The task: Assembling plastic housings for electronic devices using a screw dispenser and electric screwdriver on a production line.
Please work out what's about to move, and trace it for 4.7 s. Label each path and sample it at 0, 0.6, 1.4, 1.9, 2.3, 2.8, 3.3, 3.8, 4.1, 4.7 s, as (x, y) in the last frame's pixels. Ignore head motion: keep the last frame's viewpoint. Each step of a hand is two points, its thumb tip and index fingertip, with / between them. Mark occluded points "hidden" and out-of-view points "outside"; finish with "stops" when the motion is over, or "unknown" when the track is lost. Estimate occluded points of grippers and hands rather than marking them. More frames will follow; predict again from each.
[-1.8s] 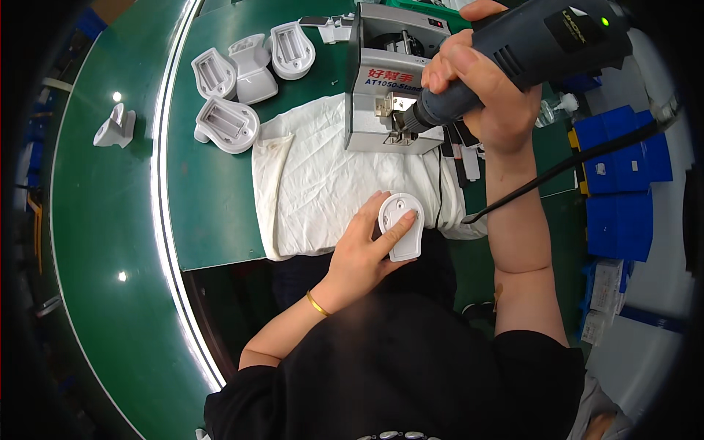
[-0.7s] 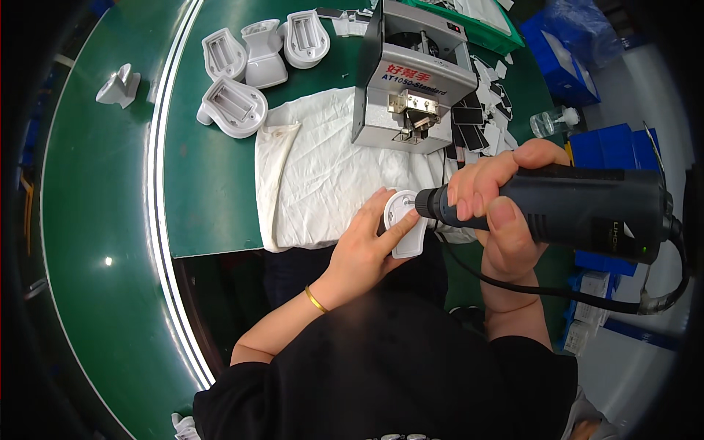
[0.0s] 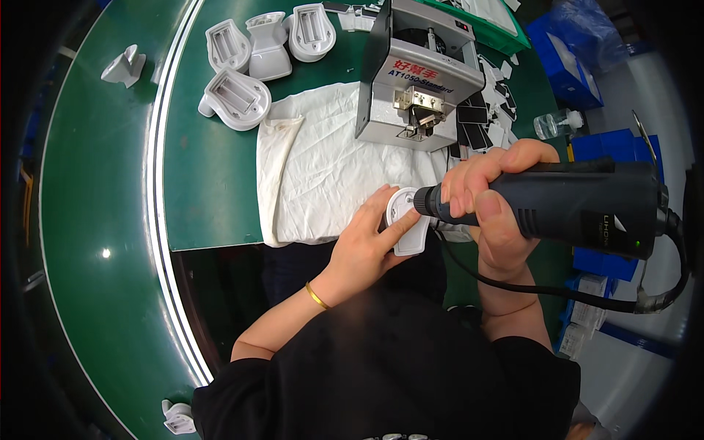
dark electric screwdriver: (544, 203) (572, 151) (545, 156) stops
white plastic housing: (407, 220) (407, 220) (76, 249) (151, 20) stops
white plastic housing: (178, 417) (178, 417) (178, 417) (168, 393) (303, 273) (415, 207) (394, 193) (388, 187) stops
white battery cover with black pad: hidden hidden hidden hidden hidden hidden (489, 102) (471, 158) (387, 243) (437, 203)
left hand: (404, 251)/(420, 211) (380, 240)/(433, 210) (116, 200)/(107, 207) (157, 374)/(138, 375) (209, 231)/(220, 183) (414, 247)/(397, 149) (415, 237)/(377, 147) (407, 231)/(368, 141) stops
right hand: (472, 193)/(505, 142) (570, 122)/(566, 126) (542, 113)/(555, 100) (472, 139)/(481, 105) (328, 274)/(344, 195) (461, 164)/(455, 142) (481, 102)/(490, 90) (482, 164)/(480, 136) (389, 250)/(405, 226) (445, 209)/(457, 158)

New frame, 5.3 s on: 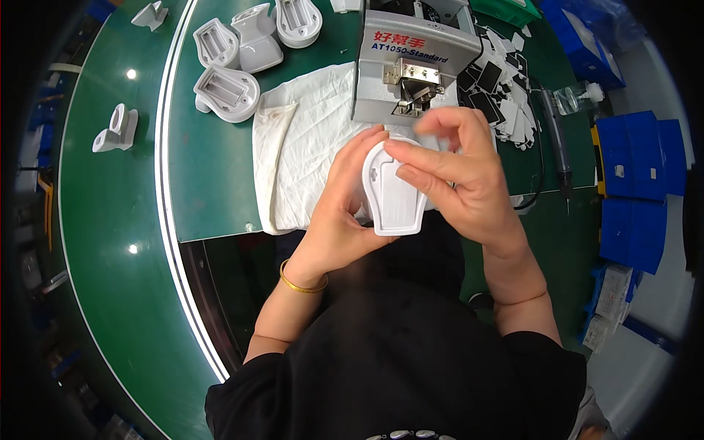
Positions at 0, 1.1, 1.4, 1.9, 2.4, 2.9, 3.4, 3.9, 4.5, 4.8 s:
dark electric screwdriver: (558, 135) (557, 122) (560, 131) (566, 157) (555, 125) (558, 97) (547, 134) (509, 167) (510, 233) (514, 226)
white plastic housing: (394, 185) (408, 203) (409, 203) (393, 205) (398, 212) (394, 193) (392, 192) (393, 194) stops
white battery cover with black pad: (398, 196) (410, 210) (410, 210) (392, 211) (397, 220) (396, 201) (393, 203) (394, 204) (396, 207) (399, 207)
grey screw dispenser machine: (412, 51) (412, 51) (412, 51) (403, 58) (395, 52) stops
left hand: (402, 222)/(383, 132) (412, 240)/(393, 161) (409, 234)/(409, 171) (389, 237)/(398, 180) (393, 246)/(403, 187) (402, 222)/(395, 173) (395, 219)/(397, 188) (391, 222)/(403, 192) (395, 224)/(404, 193) (397, 225)/(406, 192)
right hand: (411, 175)/(399, 142) (547, 120)/(565, 114) (537, 73)/(550, 67) (429, 17)/(425, 17) (545, 120)/(561, 113) (545, 101)/(563, 87) (498, 61)/(521, 6) (474, 124)/(489, 57) (441, 235)/(483, 174) (434, 224)/(472, 171)

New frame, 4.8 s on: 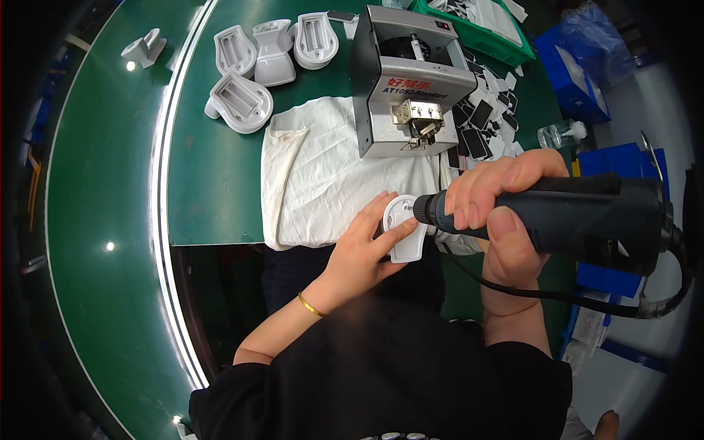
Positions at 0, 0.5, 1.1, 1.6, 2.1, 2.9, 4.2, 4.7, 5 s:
dark electric screwdriver: (544, 217) (545, 204) (581, 156) (531, 153) (545, 176) stops
white plastic housing: (404, 228) (407, 231) (396, 217) (95, 185) (193, 0) stops
white plastic housing: hidden (184, 439) (184, 439) (184, 439) (184, 439) (396, 197) (406, 209) (372, 202) (365, 205)
white battery cover with black pad: (406, 239) (409, 242) (399, 226) hidden hidden hidden hidden hidden hidden
left hand: (402, 259)/(416, 222) (403, 260)/(419, 221) (384, 249)/(416, 242) (123, 183)/(108, 192) (143, 384)/(126, 393) (413, 244)/(381, 155) (442, 246)/(415, 150) (421, 228)/(378, 152) (420, 233)/(366, 157)
right hand: (483, 219)/(513, 166) (478, 201)/(501, 154) (583, 129)/(575, 128) (529, 165)/(548, 158) (480, 135)/(482, 113) (425, 212)/(442, 156) (491, 177)/(472, 163) (430, 161)/(418, 156) (462, 261)/(445, 262)

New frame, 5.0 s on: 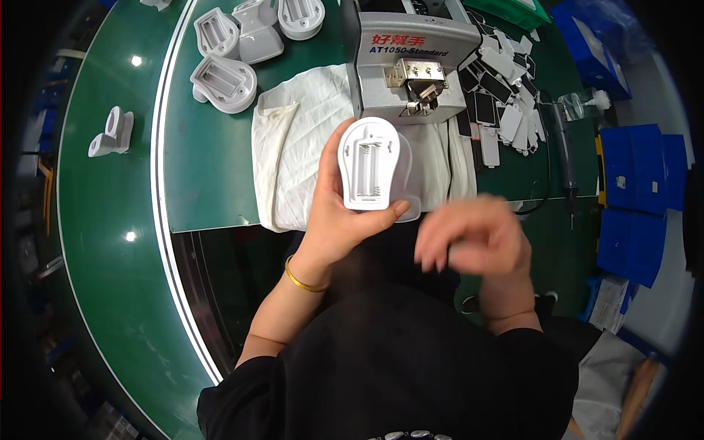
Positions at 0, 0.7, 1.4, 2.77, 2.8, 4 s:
white plastic housing: (370, 164) (343, 163) (364, 172) (387, 163) (388, 163) (407, 188)
white battery cover with black pad: hidden hidden hidden (399, 156) (405, 152) (405, 219)
left hand: (410, 209)/(358, 121) (390, 209)/(335, 122) (404, 230)/(347, 127) (403, 203)/(354, 115) (404, 204)/(355, 115) (411, 219)/(384, 134)
right hand: (452, 245)/(434, 245) (375, 154)/(386, 120) (386, 210)/(387, 177) (409, 174)/(401, 138) (415, 170)/(406, 130) (417, 193)/(440, 111)

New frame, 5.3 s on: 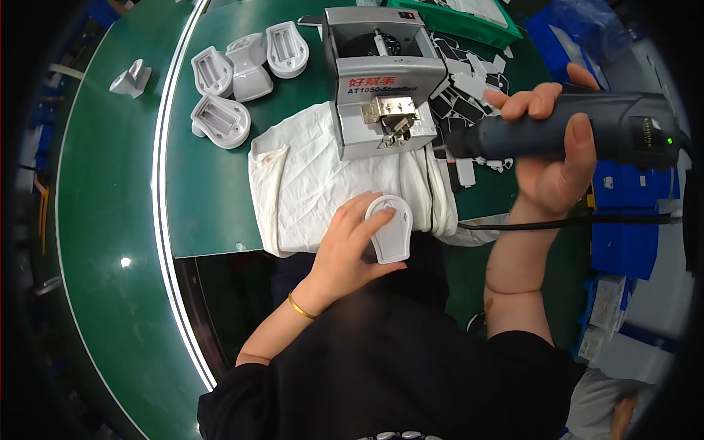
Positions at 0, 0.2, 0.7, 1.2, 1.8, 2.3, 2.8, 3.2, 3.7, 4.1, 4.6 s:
dark electric screwdriver: (567, 129) (539, 84) (498, 54) (526, 206) (520, 199) (517, 199) (510, 186) (572, 155) (530, 141) (534, 133) (544, 160)
white plastic housing: (388, 229) (386, 229) (387, 226) (381, 226) (381, 225) (381, 226) (382, 226) (380, 226) (322, 234) (107, 191) (99, 145)
left hand: (399, 263)/(393, 208) (396, 263)/(405, 218) (398, 259)/(409, 218) (395, 259)/(407, 216) (396, 259)/(406, 215) (396, 261)/(406, 216) (397, 259)/(405, 218) (389, 252)/(417, 232) (317, 237)/(324, 211) (128, 186)/(117, 198) (251, 144)/(185, 98)
right hand: (565, 109)/(558, 57) (515, 73)/(512, 3) (449, 60)/(445, 5) (488, 215)/(516, 131) (481, 211)/(499, 117) (452, 204)/(486, 140) (439, 186)/(463, 118) (574, 136)/(561, 106) (524, 154)/(543, 143) (528, 137)/(550, 124) (507, 118)/(519, 97)

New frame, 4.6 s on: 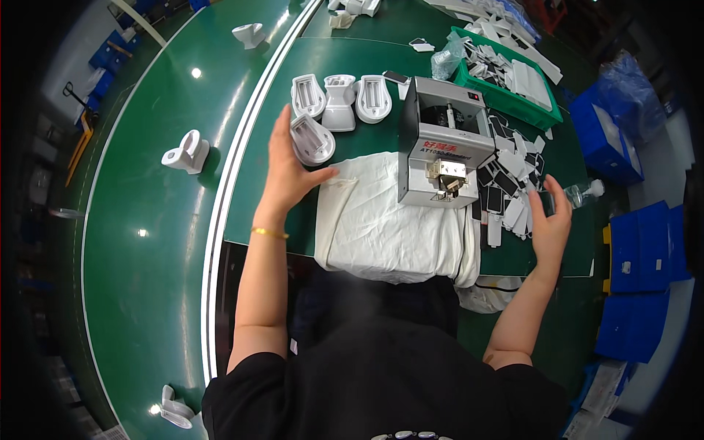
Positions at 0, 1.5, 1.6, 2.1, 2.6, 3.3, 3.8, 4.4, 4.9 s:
dark electric screwdriver: (549, 207) (549, 207) (549, 207) (549, 207) (549, 207) (549, 207) (549, 207) (561, 217) (569, 166)
white plastic housing: (311, 140) (428, 239) (428, 237) (427, 236) (431, 243) (430, 242) (439, 251) (425, 258) (420, 266)
white battery cover with black pad: hidden (514, 188) (519, 189) (481, 220) (436, 253) (429, 249) (437, 259) (424, 265) (420, 274)
left hand: (328, 166)/(285, 109) (441, 287)/(428, 205) (442, 286)/(428, 205) (442, 283)/(425, 201) (443, 289)/(431, 207) (443, 287)/(432, 204) (444, 276)/(450, 219) (426, 293)/(426, 229) (419, 294)/(434, 252)
right hand: (536, 195)/(549, 178) (517, 190)/(516, 180) (523, 187)/(523, 178) (489, 221)/(499, 198) (438, 246)/(441, 229) (444, 238)/(450, 205) (448, 243)/(463, 198) (553, 221)/(568, 221) (540, 161)/(558, 115)

